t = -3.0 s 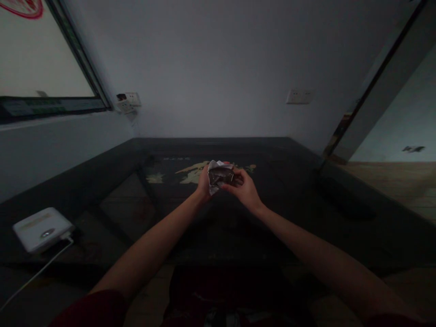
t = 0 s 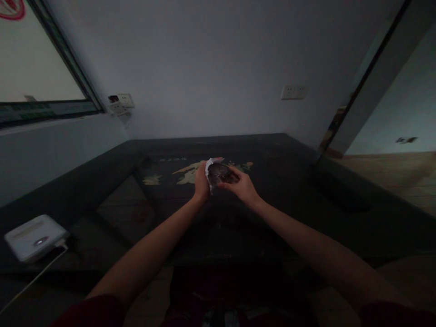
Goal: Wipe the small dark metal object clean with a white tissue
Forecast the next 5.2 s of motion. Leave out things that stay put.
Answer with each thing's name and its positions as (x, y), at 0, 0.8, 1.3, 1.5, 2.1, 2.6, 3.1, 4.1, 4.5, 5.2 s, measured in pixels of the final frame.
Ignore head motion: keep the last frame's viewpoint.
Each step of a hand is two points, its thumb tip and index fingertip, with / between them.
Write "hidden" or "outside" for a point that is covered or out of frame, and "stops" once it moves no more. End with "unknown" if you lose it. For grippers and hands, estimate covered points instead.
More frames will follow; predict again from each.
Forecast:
left hand: (206, 160)/(218, 159) (211, 161)/(220, 162) (212, 161)/(222, 162) (211, 163)/(222, 163) (210, 163)/(221, 166) (208, 161)/(219, 162) (211, 164)/(217, 165) (210, 161)/(221, 165) (210, 159)/(219, 163) (213, 164)/(220, 168)
right hand: (217, 185)/(220, 168) (215, 185)/(219, 170) (215, 190)/(215, 174) (216, 187)/(216, 174) (215, 188)/(216, 176) (216, 185)/(215, 172) (221, 178)/(223, 170) (215, 189)/(217, 174) stops

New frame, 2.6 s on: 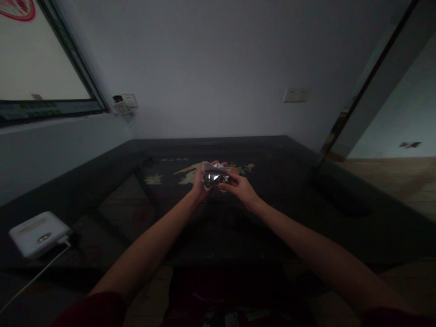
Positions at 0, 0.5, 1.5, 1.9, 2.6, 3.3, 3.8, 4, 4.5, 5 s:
small dark shiny metal object: (218, 178) (227, 174) (223, 180) (218, 179) (226, 178) (224, 177) (222, 179) (220, 178) (227, 176) (221, 177)

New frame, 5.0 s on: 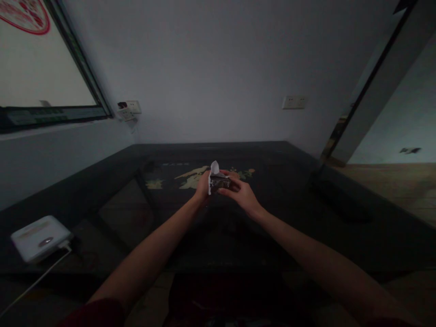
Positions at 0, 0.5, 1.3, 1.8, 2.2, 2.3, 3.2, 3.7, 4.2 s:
small dark shiny metal object: (221, 183) (224, 182) (222, 184) (227, 182) (225, 185) (224, 185) (232, 183) (221, 181) (228, 179)
white tissue: (213, 173) (215, 175) (209, 173) (217, 180) (218, 180) (219, 180) (223, 181) (211, 172) (211, 177)
right hand: (219, 191)/(220, 181) (219, 189)/(220, 179) (218, 191)/(219, 178) (220, 190)/(221, 180) (219, 191)/(221, 183) (219, 191)/(221, 183) (221, 188)/(223, 180) (222, 186)/(223, 177) (235, 176)/(232, 173)

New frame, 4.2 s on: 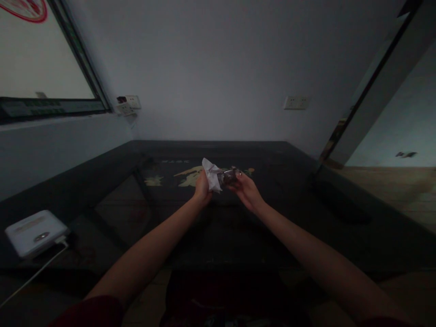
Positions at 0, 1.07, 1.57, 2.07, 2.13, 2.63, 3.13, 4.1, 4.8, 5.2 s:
small dark shiny metal object: (230, 177) (232, 172) (241, 171) (249, 170) (248, 170) (242, 170) (245, 174) (240, 178) (244, 180) (246, 182)
white tissue: (212, 175) (249, 188) (248, 189) (249, 186) (249, 184) (249, 185) (244, 186) (222, 173) (240, 178) (247, 175)
left hand: (208, 168)/(215, 168) (242, 192)/(249, 176) (240, 191)/(247, 181) (247, 203)/(249, 173) (243, 199)/(250, 174) (240, 199)/(248, 175) (236, 193)/(247, 179) (218, 173)/(219, 170) (233, 187)/(242, 178) (233, 193)/(248, 176)
right hand: (236, 175)/(233, 172) (252, 166)/(238, 172) unknown

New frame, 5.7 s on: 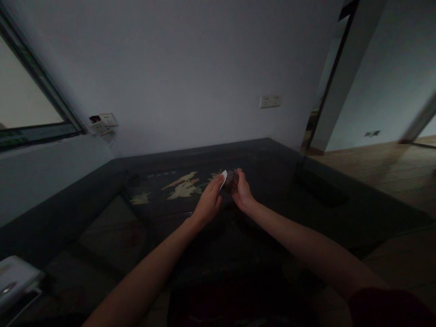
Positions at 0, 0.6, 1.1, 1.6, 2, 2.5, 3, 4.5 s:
left hand: (216, 196)/(227, 177) (219, 193)/(230, 175) (222, 198)/(235, 183) (231, 197)/(232, 177) (220, 197)/(229, 178) (219, 198)/(232, 178) (220, 199)/(230, 183) (218, 193)/(228, 177)

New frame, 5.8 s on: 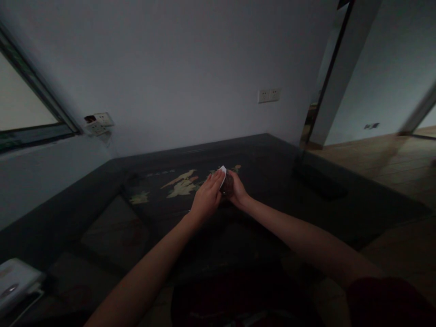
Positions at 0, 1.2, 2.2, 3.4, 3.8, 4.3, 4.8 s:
white tissue: (223, 173) (221, 175) (221, 176) (220, 174) (220, 174) (227, 183) (227, 180)
left hand: (217, 191)/(227, 173) (215, 189)/(223, 172) (214, 189)/(223, 172) (215, 191)/(224, 173) (214, 190)/(224, 174) (220, 198)/(230, 184) (218, 193)/(229, 175)

